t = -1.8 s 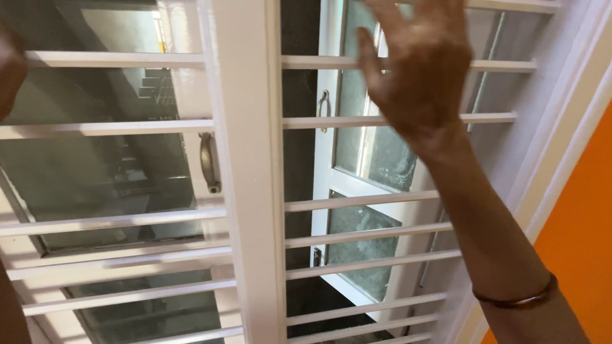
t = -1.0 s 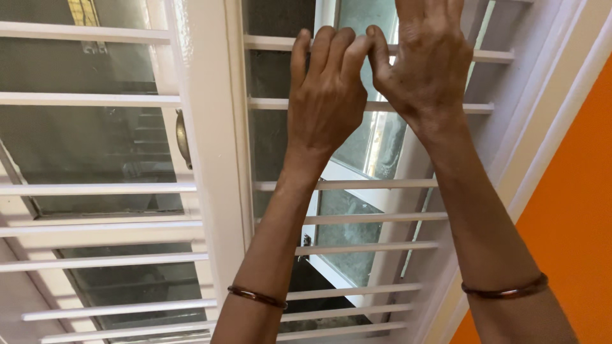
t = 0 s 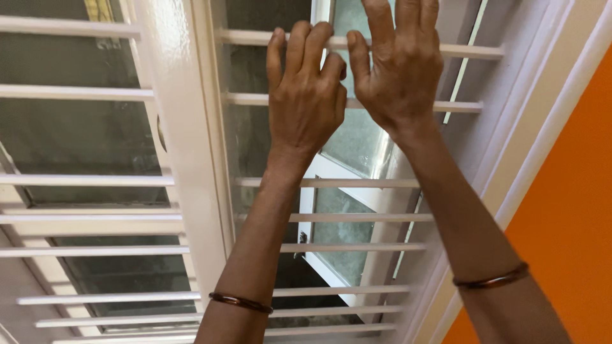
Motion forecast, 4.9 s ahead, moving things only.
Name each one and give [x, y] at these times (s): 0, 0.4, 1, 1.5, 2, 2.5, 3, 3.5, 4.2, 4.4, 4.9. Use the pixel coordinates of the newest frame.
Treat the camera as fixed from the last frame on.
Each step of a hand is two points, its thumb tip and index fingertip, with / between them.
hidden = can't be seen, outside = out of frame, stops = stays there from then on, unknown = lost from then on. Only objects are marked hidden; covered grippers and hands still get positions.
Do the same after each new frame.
white-framed glass window sash: [354, 139] [354, 139] [362, 128] [359, 133] [357, 121] [362, 126] [358, 131] [359, 133] [358, 145] [355, 149] [350, 145]
left hand: [335, 69]/[333, 67] [329, 64]/[331, 66] [332, 63]/[331, 68] [335, 66]/[335, 70] [336, 69]/[335, 72] [343, 90]/[341, 85] [338, 94]/[339, 90] [341, 91]/[342, 91] [282, 158]/[275, 137] [281, 156]/[271, 131] [275, 151]/[271, 123]
right hand: [357, 35]/outside [355, 141]/[350, 140] [392, 140]/[399, 144] [388, 141]/[396, 147] [363, 157]/[383, 157] [281, 140]/[283, 133] [279, 138]/[280, 128] [277, 145]/[277, 133] [277, 156]/[269, 138] [280, 162]/[268, 146] [274, 154]/[268, 135]

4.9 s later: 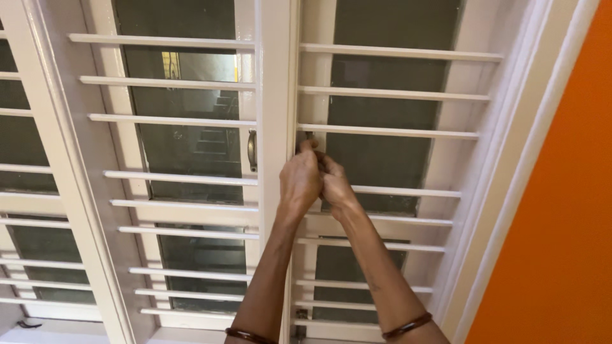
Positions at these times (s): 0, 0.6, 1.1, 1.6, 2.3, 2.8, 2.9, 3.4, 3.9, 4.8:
white-framed glass window sash: [377, 161] [368, 151] [365, 130] [379, 121] [382, 121] [382, 123] [382, 123] [378, 132] [390, 127] [388, 133]
left hand: [313, 165]/[311, 142] [308, 163]/[303, 147] [327, 161]/[306, 135] [347, 160]/[335, 139] [341, 151]/[342, 149] unknown
right hand: [312, 168]/[307, 153] [306, 169]/[301, 152] [324, 5]/[324, 4] outside outside outside outside outside [357, 156]/[350, 129] [357, 157]/[358, 165]

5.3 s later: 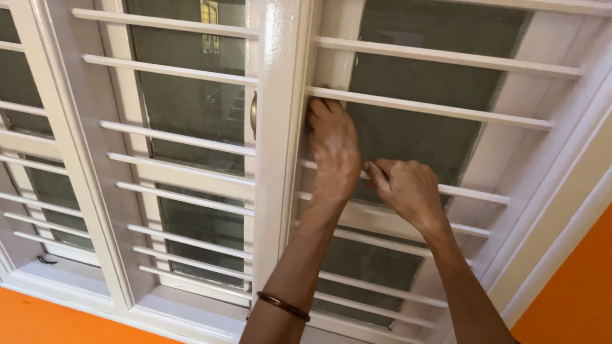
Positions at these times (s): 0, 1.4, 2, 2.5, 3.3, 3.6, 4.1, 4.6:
white-framed glass window sash: [409, 139] [422, 149] [412, 152] [413, 142] [403, 137] [421, 144] [418, 140] [416, 129]
left hand: [334, 115]/[330, 106] [313, 95]/[325, 78] [318, 94]/[317, 63] [309, 104]/[309, 90] [322, 140]/[333, 128] [335, 170]/[363, 129] [345, 157]/[347, 137] [361, 133]/[364, 129]
right hand: [369, 165]/[368, 170] [332, 128]/[336, 115] [336, 131]/[332, 121] [313, 130]/[322, 106] [318, 129]/[323, 115] [334, 146]/[336, 127] [353, 160]/[359, 141] outside

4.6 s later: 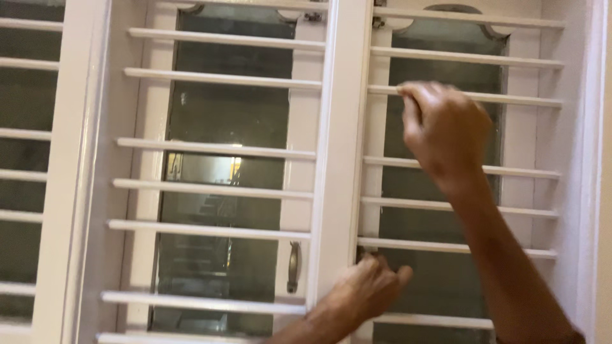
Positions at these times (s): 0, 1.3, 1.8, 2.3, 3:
white-framed glass window sash: [435, 275] hidden hidden [432, 242] [435, 258]
right hand: [409, 101]/[405, 94] outside outside [380, 13]/outside [406, 257]/[402, 239]

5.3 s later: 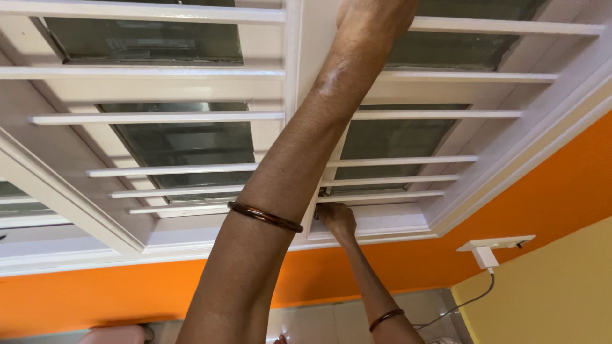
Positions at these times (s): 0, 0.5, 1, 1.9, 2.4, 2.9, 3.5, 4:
metal slide bolt: [318, 212] [322, 210] [322, 207] [329, 202] [329, 202] hidden hidden hidden
metal slide bolt: hidden hidden hidden hidden [291, 200] [304, 204] [295, 208] [292, 217]
right hand: [318, 208]/[318, 213] [320, 207]/[321, 206] [319, 205]/[322, 207] [333, 211]/[329, 211] [330, 239]/[327, 236] [305, 254]/[302, 256] [298, 252]/[294, 251] [311, 261]/[309, 262]

